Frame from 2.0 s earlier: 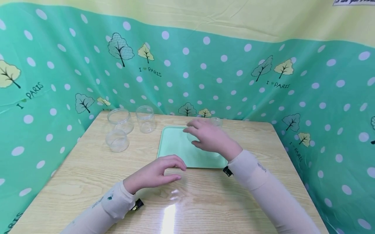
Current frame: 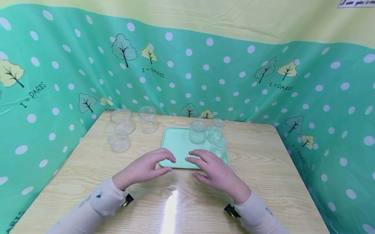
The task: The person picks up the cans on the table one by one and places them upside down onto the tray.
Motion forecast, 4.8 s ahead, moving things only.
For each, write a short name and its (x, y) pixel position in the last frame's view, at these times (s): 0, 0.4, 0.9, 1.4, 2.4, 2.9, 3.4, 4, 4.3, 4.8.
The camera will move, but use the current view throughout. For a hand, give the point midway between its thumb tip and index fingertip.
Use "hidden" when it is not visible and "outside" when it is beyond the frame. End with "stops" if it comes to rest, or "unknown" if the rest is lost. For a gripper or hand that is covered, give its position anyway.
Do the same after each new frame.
short clear plastic jar: (119, 141) (119, 141) (119, 141) (120, 141) (121, 140) (121, 141) (120, 140) (125, 135) (128, 133) (137, 129)
left hand: (170, 168) (163, 162) (147, 146) (130, 135) (125, 139) (124, 140) (122, 139) (124, 134) (126, 132) (135, 128)

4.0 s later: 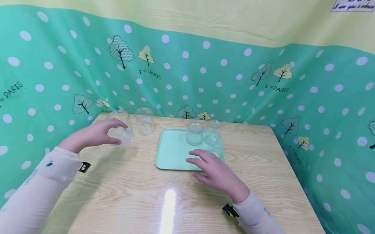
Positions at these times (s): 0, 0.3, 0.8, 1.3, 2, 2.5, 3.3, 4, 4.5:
short clear plastic jar: (122, 136) (125, 133) (134, 130) (144, 129) (153, 133) (158, 136) (168, 142) (173, 149) (179, 154)
left hand: (120, 136) (123, 134) (131, 129) (139, 130) (147, 135) (150, 139) (159, 146) (164, 152) (169, 157)
right hand: (187, 168) (189, 167) (193, 163) (194, 160) (197, 158) (198, 155) (200, 154) (197, 155) (195, 158)

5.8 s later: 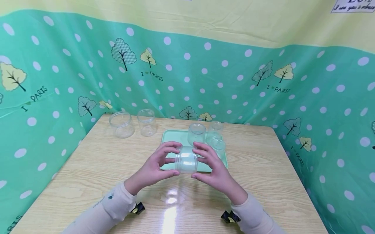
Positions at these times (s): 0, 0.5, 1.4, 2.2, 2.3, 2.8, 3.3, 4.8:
short clear plastic jar: (186, 160) (186, 160) (186, 160) (188, 156) (190, 155) (194, 150) (199, 141) (196, 141)
left hand: (177, 164) (176, 163) (176, 162) (173, 160) (173, 159) (175, 164) (177, 168) (180, 180)
right hand: (190, 165) (190, 165) (190, 164) (193, 160) (194, 160) (199, 155) (203, 145) (192, 140)

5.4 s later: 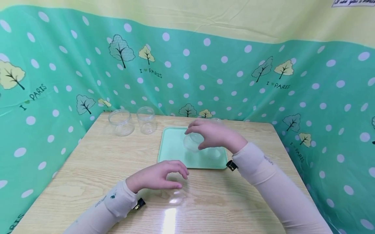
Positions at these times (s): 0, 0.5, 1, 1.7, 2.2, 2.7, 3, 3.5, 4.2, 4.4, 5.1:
short clear plastic jar: (194, 141) (194, 144) (194, 147) (194, 149) (195, 150) stops
right hand: (190, 142) (189, 146) (189, 149) (189, 151) (190, 152) (190, 153) (190, 154) (190, 155) (190, 154) (189, 153) (185, 145)

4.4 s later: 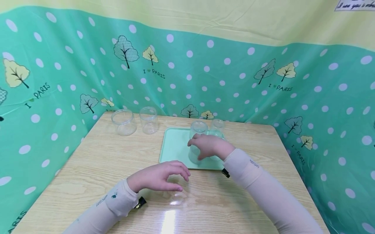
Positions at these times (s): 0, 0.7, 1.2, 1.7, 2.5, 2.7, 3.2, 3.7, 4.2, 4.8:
left hand: (182, 188) (182, 183) (182, 175) (181, 169) (180, 164) (179, 162) (177, 160) (173, 155) (169, 145) (168, 134)
right hand: (191, 154) (187, 145) (186, 145) (188, 150) (192, 155) (191, 155) (191, 156) (190, 161) (188, 163) (187, 164)

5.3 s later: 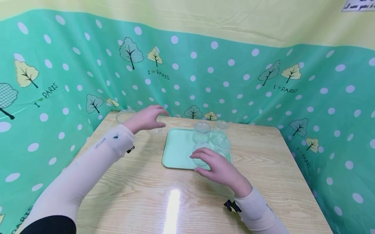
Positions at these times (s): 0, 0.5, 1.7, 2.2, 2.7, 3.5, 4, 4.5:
tall narrow clear plastic jar: (154, 122) (154, 122) (153, 122) (155, 121) (156, 118) (161, 115) (168, 119) (171, 121)
left hand: (164, 121) (161, 117) (156, 119) (156, 119) (153, 116) (155, 113) (161, 119) (163, 121)

